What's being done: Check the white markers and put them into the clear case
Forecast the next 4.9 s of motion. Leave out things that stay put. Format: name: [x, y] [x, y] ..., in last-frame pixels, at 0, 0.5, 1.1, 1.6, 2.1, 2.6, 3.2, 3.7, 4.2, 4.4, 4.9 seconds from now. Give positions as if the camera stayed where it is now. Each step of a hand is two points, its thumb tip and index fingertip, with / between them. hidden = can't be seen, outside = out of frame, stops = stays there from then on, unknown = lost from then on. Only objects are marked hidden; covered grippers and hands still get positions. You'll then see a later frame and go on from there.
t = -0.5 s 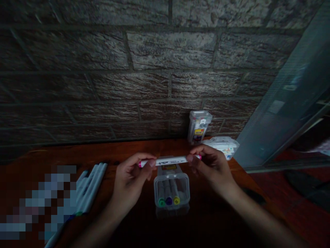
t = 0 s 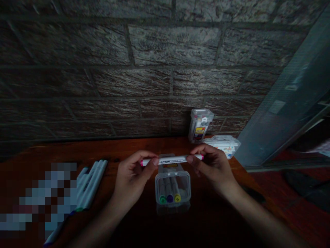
left hand: [158, 158]/[158, 159] [161, 162]/[158, 154] [158, 157]/[158, 157] [156, 158]/[158, 152] [161, 161]/[159, 159] [158, 158]/[158, 153] [161, 162]/[160, 160] [158, 159]/[160, 156] [160, 163]/[160, 156] [161, 164]/[160, 157] [156, 159]/[159, 158]
right hand: [187, 157]/[191, 157] [187, 160]/[192, 154] [188, 155]/[192, 157] [189, 157]/[188, 151] [187, 161]/[189, 157] [188, 160]/[189, 153] [186, 163]/[189, 156] [188, 158]/[189, 156] [188, 162]/[189, 154] [188, 164]/[189, 154] [191, 156]/[191, 158]

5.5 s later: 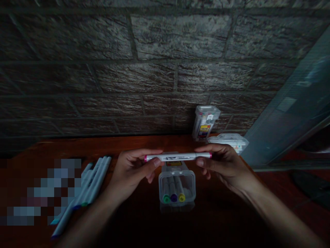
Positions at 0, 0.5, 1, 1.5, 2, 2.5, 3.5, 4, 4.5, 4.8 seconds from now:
white marker with pink ends: [178, 157] [177, 155] [177, 154] [178, 155] [178, 153] [176, 153] [177, 150] [178, 157] stops
left hand: [161, 161]/[162, 151] [157, 155]/[161, 149] [151, 153]/[158, 146] [152, 156]/[157, 146] [150, 154]/[156, 145] [148, 150]/[154, 144] [148, 153]/[154, 142] [163, 160]/[161, 156] stops
right hand: [196, 162]/[195, 150] [200, 154]/[197, 149] [204, 150]/[198, 147] [203, 159]/[200, 149] [208, 150]/[203, 151] [209, 155]/[202, 146] [211, 149]/[203, 145] [192, 159]/[195, 158] stops

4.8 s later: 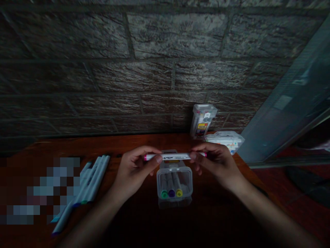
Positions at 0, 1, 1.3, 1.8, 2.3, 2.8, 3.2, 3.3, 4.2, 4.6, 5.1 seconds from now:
white marker with pink ends: [175, 156] [175, 148] [174, 148] [173, 146] [174, 146] [175, 148] [173, 152] [174, 153] [173, 154] [174, 155] [174, 149]
left hand: [162, 157]/[162, 154] [148, 147]/[155, 142] [147, 148]/[154, 141] [144, 150]/[150, 138] [145, 147]/[151, 139] [154, 150]/[155, 145] [159, 155]/[155, 151] [160, 155]/[155, 152] [161, 158]/[160, 153] [162, 160]/[161, 154] [152, 151]/[156, 145]
right hand: [189, 156]/[190, 155] [203, 146]/[195, 143] [205, 145]/[197, 141] [208, 147]/[200, 138] [206, 148]/[200, 139] [198, 151]/[195, 143] [190, 156]/[193, 150] [189, 157]/[194, 151] [188, 159]/[191, 154] [188, 159]/[191, 154] [198, 149]/[193, 143]

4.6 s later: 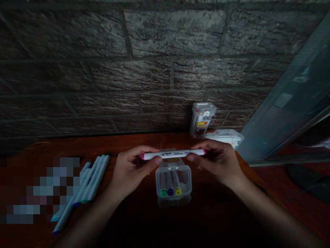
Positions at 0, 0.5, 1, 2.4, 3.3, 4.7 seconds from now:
white marker with pink ends: [173, 154] [173, 148] [174, 147] [175, 149] [175, 154] [174, 149]
left hand: [161, 159]/[160, 153] [151, 150]/[155, 144] [145, 148]/[154, 141] [154, 151]/[156, 143] [159, 156]/[160, 151] [152, 151]/[154, 145]
right hand: [187, 158]/[190, 153] [197, 147]/[191, 142] [206, 145]/[196, 139] [196, 151]/[193, 145] [190, 158]/[190, 149] [198, 149]/[195, 144]

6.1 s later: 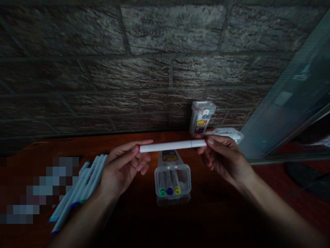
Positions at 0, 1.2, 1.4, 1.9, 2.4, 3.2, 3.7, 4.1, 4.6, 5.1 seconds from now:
white marker with pink ends: [173, 145] [172, 152] [172, 153] [172, 152] [172, 150] [173, 145] [172, 145] [173, 145] [173, 146] [173, 152]
left hand: [141, 147]/[150, 139] [158, 156]/[157, 149] [160, 158]/[158, 151] [159, 156]/[158, 150] [155, 152]/[155, 147] [143, 144]/[151, 138] [141, 144]/[150, 137] [141, 144]/[150, 137] [150, 146]/[154, 141] [159, 155]/[156, 151]
right hand: [207, 139]/[198, 138] [189, 154]/[191, 148] [186, 156]/[190, 151] [187, 156]/[189, 150] [190, 151]/[192, 146] [203, 140]/[195, 138] [205, 139]/[195, 139] [204, 139]/[198, 148] [197, 144]/[197, 142] [188, 154]/[195, 149]

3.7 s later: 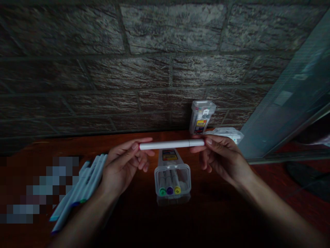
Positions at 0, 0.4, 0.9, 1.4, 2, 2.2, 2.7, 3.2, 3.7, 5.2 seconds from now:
white marker with pink ends: [172, 145] [173, 145] [173, 146] [173, 151] [173, 153] [173, 153] [173, 149] [170, 145] [171, 143] [172, 143]
left hand: [141, 144]/[150, 137] [141, 143]/[150, 137] [150, 146]/[154, 141] [159, 155]/[156, 151] [160, 156]/[157, 152] [160, 156]/[157, 152] [156, 151]/[156, 148] [149, 146]/[150, 142] [145, 143]/[149, 137] [142, 144]/[149, 137]
right hand: [204, 139]/[195, 138] [204, 138]/[198, 148] [197, 144]/[197, 142] [188, 154]/[195, 149] [187, 155]/[191, 151] [186, 156]/[191, 151] [190, 150]/[191, 146] [195, 144]/[192, 140] [199, 140]/[195, 138] [204, 137]/[199, 146]

